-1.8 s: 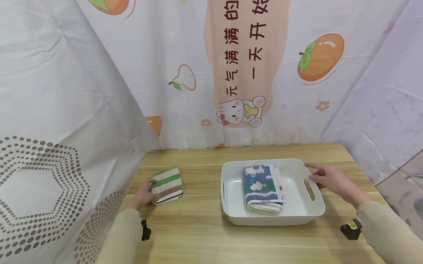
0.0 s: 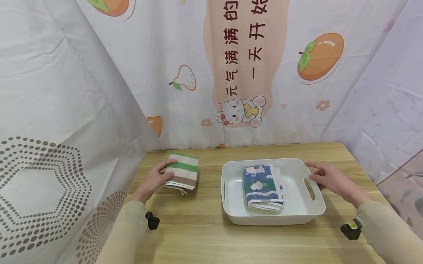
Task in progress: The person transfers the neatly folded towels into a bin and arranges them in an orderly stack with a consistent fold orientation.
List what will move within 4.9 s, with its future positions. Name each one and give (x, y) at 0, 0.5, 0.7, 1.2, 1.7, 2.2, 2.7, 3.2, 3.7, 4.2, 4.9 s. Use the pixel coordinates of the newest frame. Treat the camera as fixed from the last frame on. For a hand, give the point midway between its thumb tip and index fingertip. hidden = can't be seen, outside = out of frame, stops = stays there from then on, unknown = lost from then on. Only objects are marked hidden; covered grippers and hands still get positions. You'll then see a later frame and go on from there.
green, white and brown striped folded towel: (181, 173) (189, 162) (193, 158) (206, 154) (228, 155) (245, 165) (252, 171) stops
left hand: (172, 168) (178, 157) (182, 153) (195, 147) (218, 149) (237, 161) (245, 171) (241, 163) (240, 164) (237, 163) (237, 161)
right hand: (308, 171) (308, 170) (309, 166) (298, 160) (275, 158) (265, 159) (262, 164) (263, 166) (262, 172) (261, 178) (264, 174)

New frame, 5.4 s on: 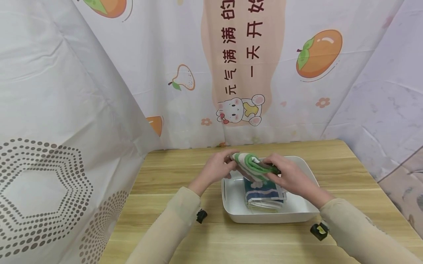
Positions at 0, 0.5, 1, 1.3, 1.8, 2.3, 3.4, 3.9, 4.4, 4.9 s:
green, white and brown striped folded towel: (254, 166) (254, 165) (256, 162) (258, 165) (258, 170) (255, 170) (246, 164) (249, 157) (251, 156) (255, 155)
left hand: (238, 158) (239, 162) (241, 158) (245, 157) (254, 169) (254, 165) (239, 154) (239, 148) stops
right hand: (264, 171) (264, 169) (264, 160) (262, 158) (261, 156) (263, 152) (259, 160) (266, 161) (266, 159) (269, 160)

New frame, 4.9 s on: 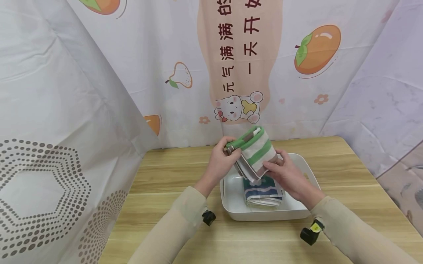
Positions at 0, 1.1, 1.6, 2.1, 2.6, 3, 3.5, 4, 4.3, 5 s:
green, white and brown striped folded towel: (253, 153) (255, 155) (255, 155) (255, 157) (253, 158) (252, 159) (251, 161) (254, 165) (256, 161) (256, 150)
right hand: (268, 158) (270, 157) (271, 156) (270, 154) (268, 155) (266, 157) (269, 154) (271, 154) (272, 150) (274, 140)

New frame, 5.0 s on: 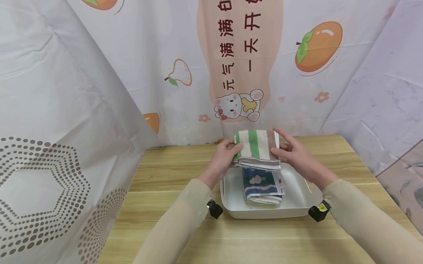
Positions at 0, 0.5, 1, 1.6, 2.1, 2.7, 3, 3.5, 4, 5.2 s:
green, white and brown striped folded towel: (256, 148) (259, 148) (260, 154) (260, 158) (261, 159) (260, 164) (261, 169) (260, 173) (259, 173) (256, 161)
left hand: (239, 142) (238, 140) (244, 150) (244, 153) (245, 154) (244, 157) (245, 163) (247, 162) (248, 162) (243, 159)
right hand: (274, 139) (275, 137) (273, 145) (271, 148) (272, 149) (270, 152) (270, 153) (268, 155) (267, 157) (269, 161)

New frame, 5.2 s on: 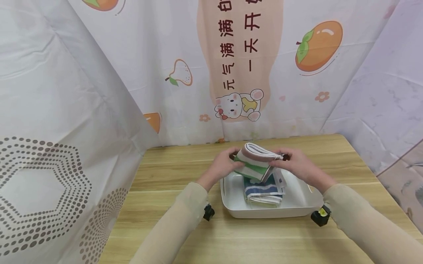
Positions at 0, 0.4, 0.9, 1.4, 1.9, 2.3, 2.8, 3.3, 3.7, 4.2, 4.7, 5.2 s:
left hand: (243, 158) (241, 157) (239, 148) (242, 151) (242, 153) (244, 154) (243, 153) (243, 153) (242, 151) (246, 162) (244, 158) (244, 155)
right hand: (269, 161) (268, 160) (264, 163) (263, 170) (265, 159) (270, 152) (270, 153) (271, 152) (270, 154) (270, 159) (269, 164) (267, 172)

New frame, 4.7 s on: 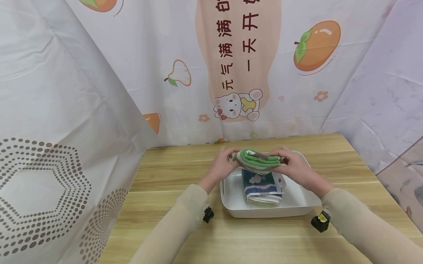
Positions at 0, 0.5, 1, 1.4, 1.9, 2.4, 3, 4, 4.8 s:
green, white and brown striped folded towel: (257, 161) (255, 161) (255, 160) (258, 160) (259, 172) (259, 171) (261, 171) (262, 170) (266, 166)
right hand: (268, 164) (266, 171) (270, 156) (275, 151) (272, 160) (273, 161) (271, 164) (275, 160) (276, 153)

